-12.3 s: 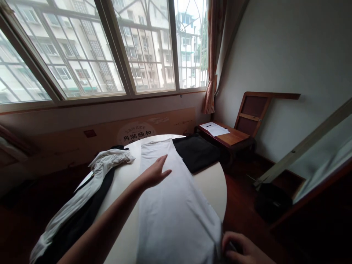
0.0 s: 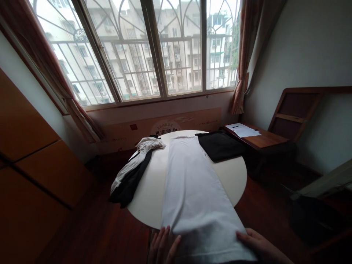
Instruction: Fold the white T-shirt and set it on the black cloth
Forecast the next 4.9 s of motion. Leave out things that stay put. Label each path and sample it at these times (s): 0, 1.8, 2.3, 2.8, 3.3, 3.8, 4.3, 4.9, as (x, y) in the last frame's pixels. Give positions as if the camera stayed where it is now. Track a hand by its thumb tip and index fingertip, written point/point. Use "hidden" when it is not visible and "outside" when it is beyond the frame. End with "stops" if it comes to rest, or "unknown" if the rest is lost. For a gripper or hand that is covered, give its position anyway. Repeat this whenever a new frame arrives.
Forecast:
white T-shirt: (195, 202) hidden (190, 188) (187, 172) (187, 170) (186, 165) (187, 165) (186, 162)

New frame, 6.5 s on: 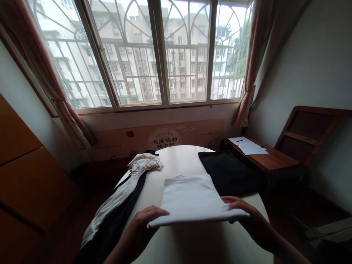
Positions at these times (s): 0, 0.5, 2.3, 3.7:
white T-shirt: (193, 199) (267, 206) (230, 170) (227, 175)
left hand: (164, 222)/(169, 219) (219, 153)/(212, 162) (232, 215)/(234, 198) (173, 192)/(170, 196)
right hand: (234, 216)/(228, 215) (301, 137)/(291, 134) (262, 177)/(254, 173) (184, 183)/(183, 181)

